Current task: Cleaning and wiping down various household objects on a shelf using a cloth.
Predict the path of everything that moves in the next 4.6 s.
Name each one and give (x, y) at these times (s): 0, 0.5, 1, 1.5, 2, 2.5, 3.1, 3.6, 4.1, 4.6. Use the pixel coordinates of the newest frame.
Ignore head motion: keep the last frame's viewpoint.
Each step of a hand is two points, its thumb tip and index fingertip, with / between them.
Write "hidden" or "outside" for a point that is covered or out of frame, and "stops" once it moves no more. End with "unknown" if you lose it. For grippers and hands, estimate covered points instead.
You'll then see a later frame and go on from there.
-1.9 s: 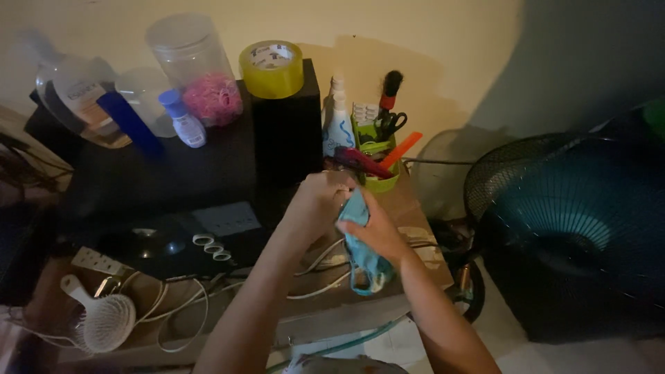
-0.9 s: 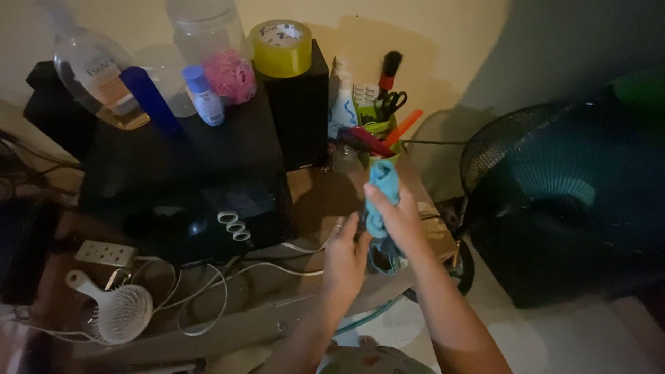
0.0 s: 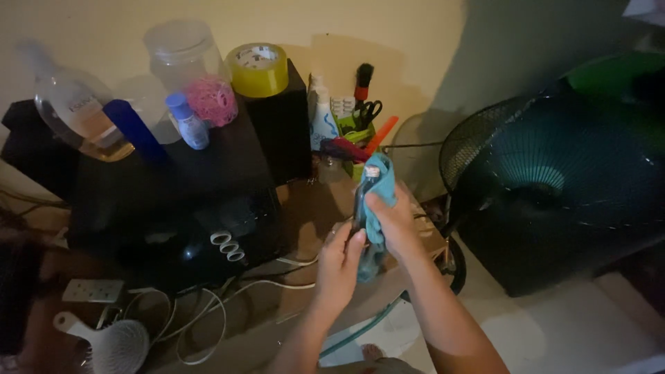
blue cleaning cloth: (378, 208) (381, 223) (380, 207) (356, 251) (355, 262) (353, 263) (358, 260) (349, 270) (349, 263) (359, 224)
clear bottle with green liquid: (366, 199) (367, 205) (350, 192) (326, 188) (79, 145) (89, 148) (100, 140) stops
left hand: (361, 234)/(363, 226) (363, 222)/(355, 215) (357, 213)/(350, 204) (325, 210)/(318, 204) (111, 159)/(82, 177) (115, 165)/(91, 175) (113, 188)/(85, 173) (323, 182)/(316, 168) (320, 177)/(318, 169) (351, 233)/(350, 208)
right hand: (369, 194)/(366, 187) (408, 177)/(382, 185) (387, 206)/(372, 208) (401, 194)/(375, 196) (394, 201)/(375, 208) (388, 203)/(372, 209) (375, 210)/(387, 207) (355, 236)/(367, 216) (357, 230)/(371, 216) (354, 206)/(361, 196)

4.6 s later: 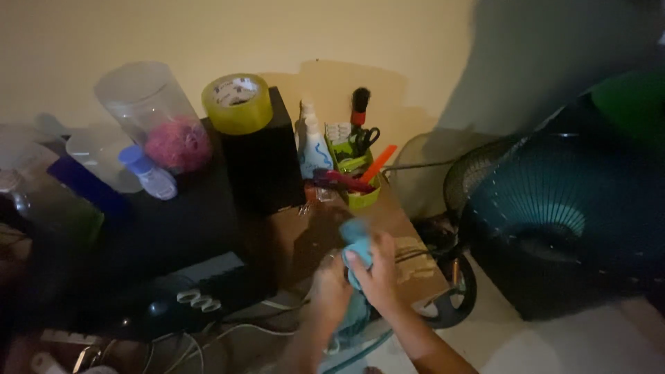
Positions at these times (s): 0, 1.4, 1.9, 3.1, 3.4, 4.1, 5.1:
blue cleaning cloth: (355, 272) (355, 273) (334, 276) (334, 251) (324, 345) (345, 264) (339, 306)
square glass perfume bottle: hidden (330, 278) (305, 274) (327, 281) (306, 273) (329, 288) (134, 212)
left hand: (348, 276)/(347, 249) (343, 289)/(304, 264) (317, 283)/(314, 258) (347, 299)/(319, 269) (324, 303)/(288, 268) (346, 312)/(303, 284) (112, 210)/(94, 196)
right hand: (349, 252)/(358, 239) (351, 274)/(351, 255) (341, 274)/(322, 257) (360, 247)/(342, 246) (344, 261)/(321, 255) (368, 243)/(346, 251) (375, 245)/(349, 256)

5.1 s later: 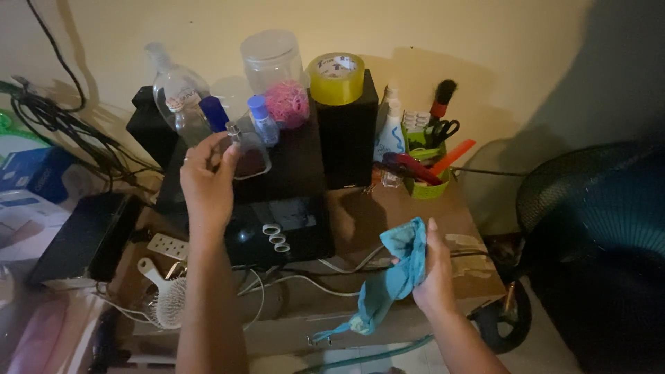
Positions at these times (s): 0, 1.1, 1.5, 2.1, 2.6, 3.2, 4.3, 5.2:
blue cleaning cloth: (393, 275) (385, 290) (391, 286) (386, 291) (378, 301) (352, 293) (435, 270) (411, 294)
silver hair clip: (368, 188) (368, 188) (381, 180) (376, 210) (265, 306) (145, 222) (177, 177) hidden
left hand: (236, 149)/(226, 137) (381, 201)/(378, 209) (406, 177)/(399, 179) (380, 217)/(371, 211) (274, 307)/(276, 301) (155, 218)/(141, 227) (402, 280)/(394, 267) (381, 181)/(373, 177)
right hand: (437, 226)/(410, 233) (397, 262)/(405, 251) (396, 259)/(406, 255) (393, 263)/(403, 255) (381, 252)/(390, 253) (370, 252)/(374, 257) (486, 240)/(472, 250) (417, 257)/(432, 251)

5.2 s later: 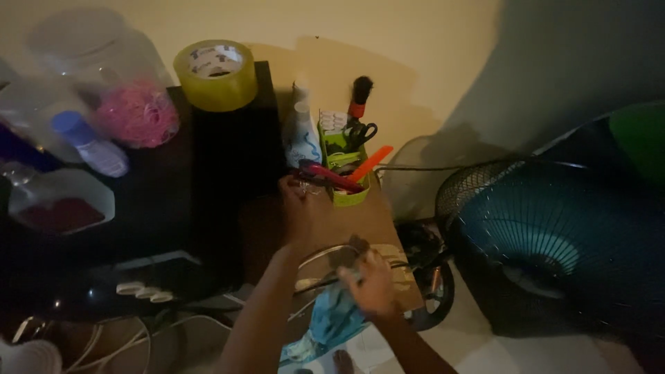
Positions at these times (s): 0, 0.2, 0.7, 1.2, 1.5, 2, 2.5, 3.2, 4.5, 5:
blue cleaning cloth: (335, 314) (357, 283) (358, 284) (370, 255) (369, 259) (369, 264) (368, 260) (365, 263) (342, 249) (332, 256)
small clear jar with purple lid: (308, 183) (308, 183) (305, 181) (307, 179) (309, 180) (309, 180) (309, 176) (311, 193) (334, 264) (327, 268)
bunch of pink, dark and orange combs: (338, 178) (338, 178) (334, 177) (366, 165) (369, 165) (367, 169) stops
left hand: (304, 186)/(296, 180) (306, 187)/(294, 177) (313, 183)/(309, 173) (320, 180)/(323, 172) (330, 199)/(328, 191) (337, 201)/(338, 195) (318, 184)/(310, 176) (315, 194)/(313, 185) (350, 281)/(339, 259) (333, 293)/(321, 265)
right hand: (340, 272)/(356, 264) (362, 210)/(379, 197) (337, 194)/(350, 170) (363, 168)/(369, 159) (361, 171)/(371, 156) (355, 188)/(362, 172) (363, 200)/(377, 215) (379, 207)/(381, 212) (336, 237)/(334, 231) (355, 246)/(345, 261)

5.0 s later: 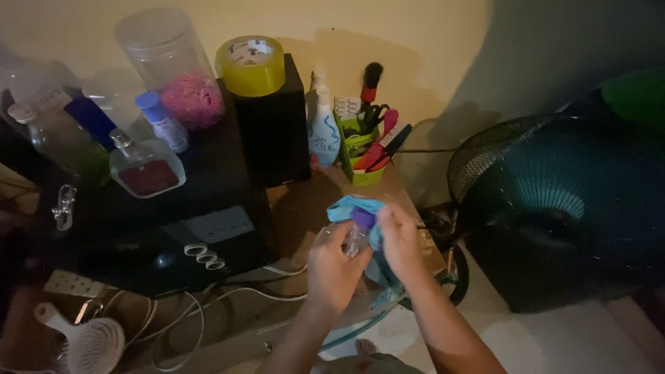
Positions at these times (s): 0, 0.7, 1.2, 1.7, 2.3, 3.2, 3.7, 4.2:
blue cleaning cloth: (362, 220) (352, 235) (360, 253) (363, 277) (347, 233) (379, 209) (376, 234) (381, 253)
small clear jar with purple lid: (359, 231) (343, 249) (346, 228) (361, 230) (328, 217) (352, 229) (363, 262) (378, 266)
left hand: (369, 248)/(356, 225) (360, 261)/(350, 234) (359, 252)/(352, 231) (375, 251)/(365, 225) (342, 231)/(338, 216) (347, 239)/(337, 221) (354, 247)/(347, 216) (373, 260)/(376, 227)
right hand: (383, 209)/(374, 224) (351, 216)/(345, 205) (380, 227)/(364, 220) (396, 214)/(374, 215) (353, 256)/(355, 231) (397, 216)/(394, 195) (370, 236)/(378, 225) (398, 208)/(390, 223)

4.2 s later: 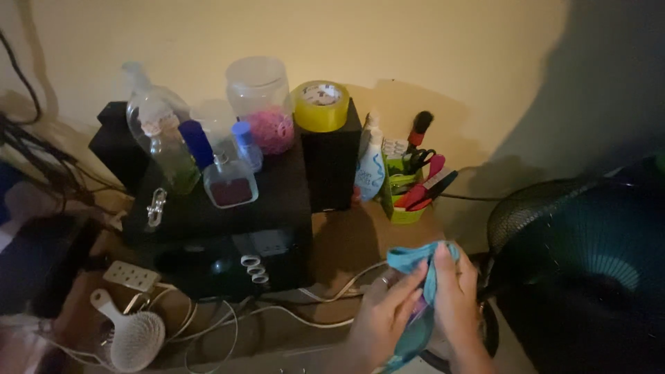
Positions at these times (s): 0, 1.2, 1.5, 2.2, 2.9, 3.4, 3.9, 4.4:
blue cleaning cloth: (420, 291) (406, 275) (405, 286) (363, 303) (408, 261) (416, 267) (393, 295) (347, 253)
small clear jar with purple lid: (418, 303) (409, 260) (401, 250) (398, 246) (387, 253) (360, 234) (286, 172) (295, 167)
left hand: (416, 295)/(424, 263) (404, 278)/(400, 251) (391, 267)/(383, 232) (413, 265)/(375, 225) (411, 282)/(398, 236) (385, 246)/(343, 205) (313, 179)/(260, 149) (276, 189)/(216, 166)
right hand: (442, 249)/(431, 262) (438, 248)/(411, 254) (422, 265)/(407, 254) (410, 269)/(408, 254) (409, 243)/(403, 234) (452, 241)/(448, 234) (403, 252)/(411, 243) (296, 192)/(298, 160)

